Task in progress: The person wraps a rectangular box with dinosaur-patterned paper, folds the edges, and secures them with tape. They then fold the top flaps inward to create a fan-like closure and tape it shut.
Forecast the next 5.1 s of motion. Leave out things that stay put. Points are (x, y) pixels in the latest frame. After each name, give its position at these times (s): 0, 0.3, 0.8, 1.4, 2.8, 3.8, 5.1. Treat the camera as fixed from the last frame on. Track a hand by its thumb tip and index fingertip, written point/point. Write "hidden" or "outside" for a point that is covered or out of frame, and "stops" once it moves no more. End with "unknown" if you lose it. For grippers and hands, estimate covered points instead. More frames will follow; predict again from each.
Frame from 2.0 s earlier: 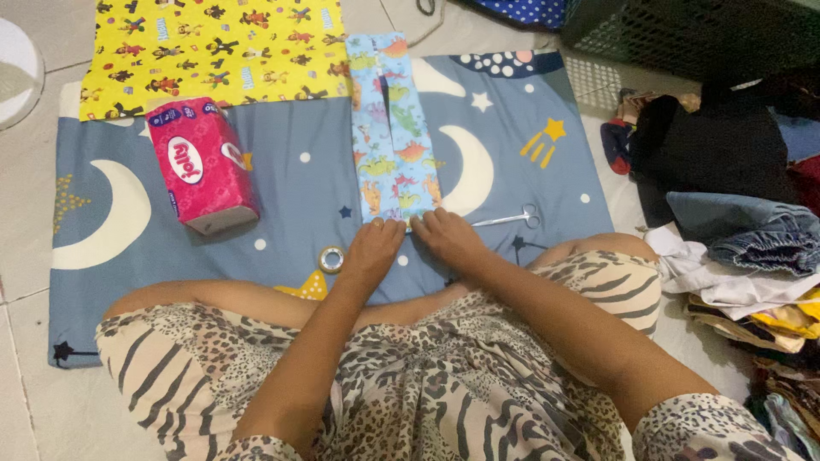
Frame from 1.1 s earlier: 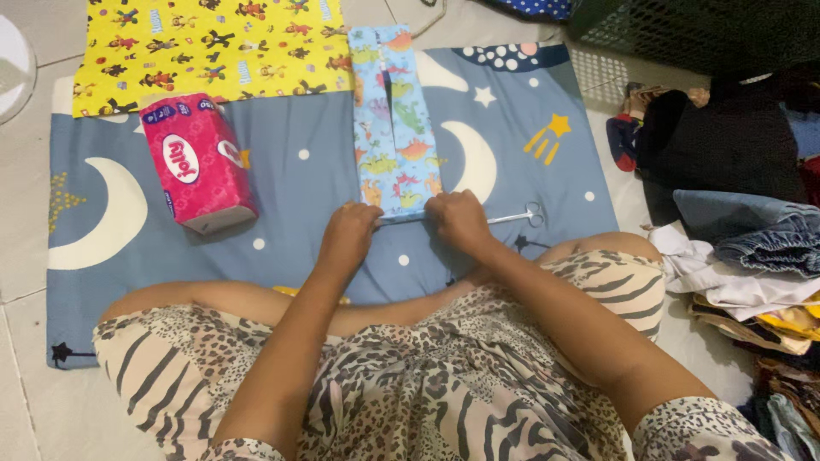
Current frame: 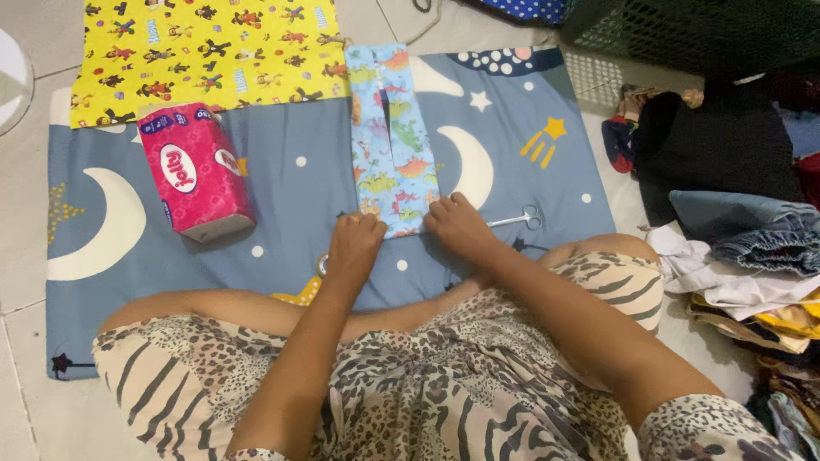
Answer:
left hand: (378, 234)/(381, 232) (380, 247)/(379, 234) (373, 230)/(375, 225) (370, 219)/(366, 213) (385, 234)/(381, 214) (381, 215)/(374, 210) (405, 228)/(391, 187)
right hand: (435, 229)/(434, 222) (433, 237)/(437, 228) (435, 227)/(433, 221) (431, 210)/(437, 208) (428, 223)/(426, 212) (421, 225)/(430, 218) (428, 237)/(420, 211)

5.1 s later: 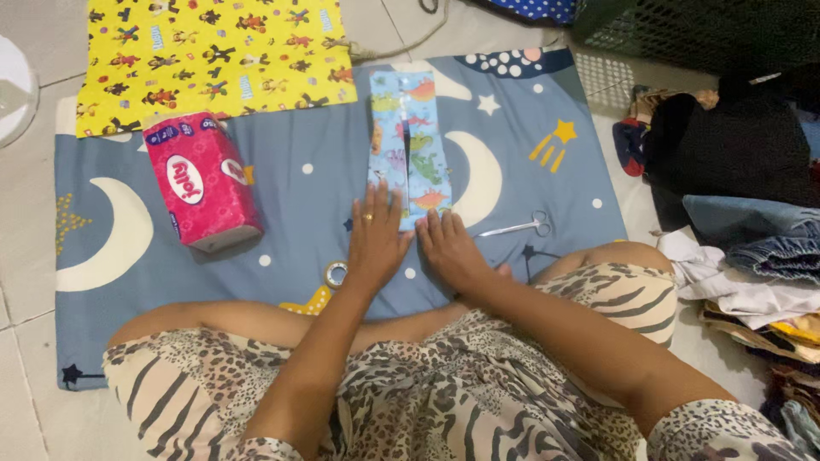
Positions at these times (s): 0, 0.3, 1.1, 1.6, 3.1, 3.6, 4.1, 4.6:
box wrapped in blue dinosaur-patterned paper: (406, 151) (400, 147) (401, 159) (404, 168) (400, 170) (402, 171) (405, 172) (416, 144)
left hand: (410, 235)/(395, 194) (413, 228)/(399, 195) (393, 238)/(396, 222) (389, 233)/(391, 228) (381, 237)/(382, 236) (393, 234)/(385, 230) (389, 239)/(395, 225) (397, 200)/(402, 173)
right hand: (433, 244)/(424, 217) (428, 249)/(417, 224) (430, 237)/(422, 225) (437, 239)/(424, 227) (433, 233)/(429, 223) (432, 237)/(430, 226) (421, 267)/(421, 244) (415, 255)/(421, 247)

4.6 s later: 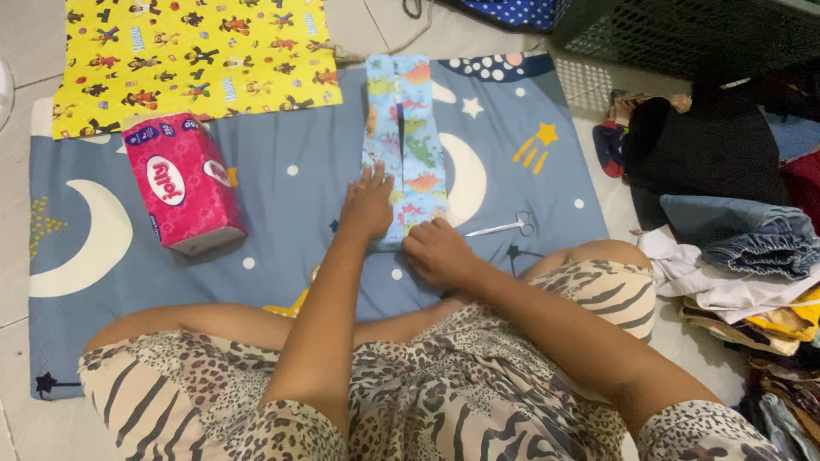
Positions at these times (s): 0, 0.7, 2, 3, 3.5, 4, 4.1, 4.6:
box wrapped in blue dinosaur-patterned paper: (404, 147) (400, 156) (399, 151) (402, 141) (393, 153) (403, 199) (409, 204) (421, 272)
left hand: (385, 204)/(390, 177) (384, 253)/(383, 242) (380, 250)/(379, 249) (376, 236)/(382, 230) (368, 219)/(364, 206) (372, 208)/(359, 176) (377, 216)/(366, 182) (380, 211)/(371, 197)
right hand: (404, 259)/(410, 251) (415, 266)/(411, 245) (414, 254)/(414, 247) (426, 240)/(418, 230) (438, 205)/(438, 195) (461, 189)/(460, 172) (467, 191)/(463, 174) (471, 195)/(473, 179)

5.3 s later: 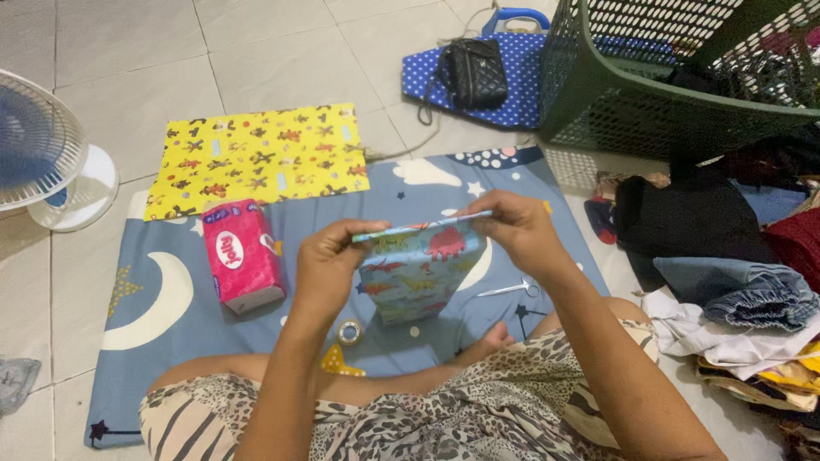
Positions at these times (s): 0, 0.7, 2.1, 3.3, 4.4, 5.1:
box wrapped in blue dinosaur-patterned paper: (416, 270) (417, 267) (426, 278) (409, 276) (407, 292) (418, 295)
left hand: (368, 246)/(379, 229) (350, 242)/(376, 226) (426, 249)/(416, 244) (382, 260)/(383, 252) (368, 249)/(378, 246) (387, 286)/(389, 248)
right hand: (476, 226)/(468, 216) (477, 217)/(465, 215) (449, 248)/(448, 241) (457, 253)/(449, 243) (492, 256)/(433, 244) (487, 252)/(454, 241)

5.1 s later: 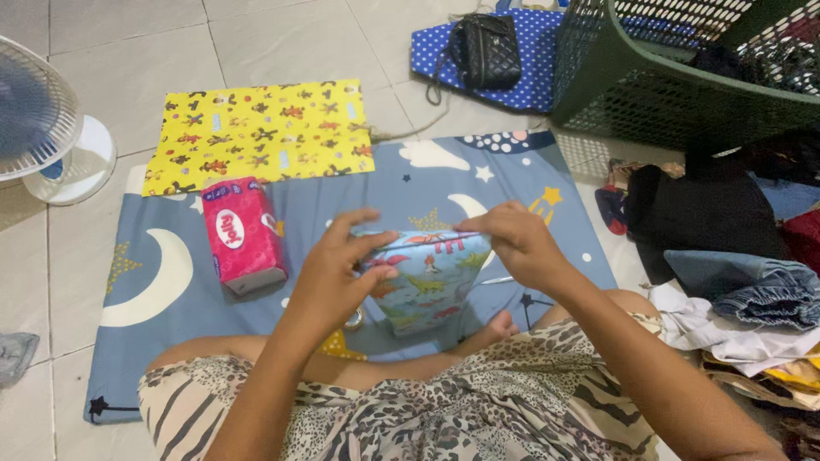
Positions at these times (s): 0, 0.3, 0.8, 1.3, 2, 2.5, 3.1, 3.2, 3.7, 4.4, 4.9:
box wrapped in blue dinosaur-patterned paper: (423, 282) (422, 280) (423, 287) (431, 294) (417, 286) (415, 281) (413, 279) (409, 269) (412, 274) (412, 282) (413, 294)
left hand: (391, 271)/(394, 233) (388, 262)/(388, 244) (395, 263)/(398, 255) (423, 273)/(422, 258) (385, 273)/(387, 255) (386, 271)/(381, 254) (379, 262)/(378, 247) (374, 259)/(377, 243) (375, 254)/(376, 237) (376, 256)/(379, 245) (368, 260)/(375, 244)
right hand: (494, 240)/(460, 228) (488, 248)/(458, 235) (449, 270)/(447, 251) (437, 265)/(439, 258) (476, 255)/(468, 245) (465, 252)/(460, 244) (464, 246)/(457, 235) (465, 242)/(460, 232) (467, 240)/(457, 228) (453, 246)/(453, 234) (453, 243)/(446, 233)

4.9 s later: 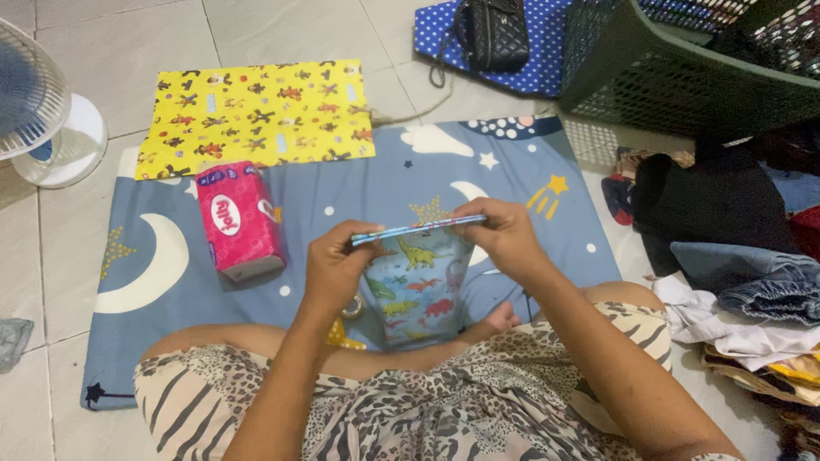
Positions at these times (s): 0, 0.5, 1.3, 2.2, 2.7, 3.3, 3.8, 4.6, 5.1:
box wrapped in blue dinosaur-patterned paper: (418, 283) (421, 286) (418, 274) (424, 286) (432, 271) (418, 270) (423, 301) (412, 292) (417, 295)
left hand: (371, 247)/(379, 231) (367, 250)/(385, 231) (382, 250)/(385, 231) (422, 274)/(419, 250) (418, 273)/(414, 264) (389, 262)/(388, 248) (384, 251)/(388, 246) (376, 247)/(389, 244) (390, 272)/(394, 248)
right hand: (460, 231)/(452, 221) (461, 234)/(455, 227) (476, 247)/(451, 238) (449, 263)/(447, 249) (464, 269)/(459, 254) (461, 247)/(461, 241) (459, 242)/(454, 239) (460, 248)/(447, 238) (462, 253)/(450, 244)

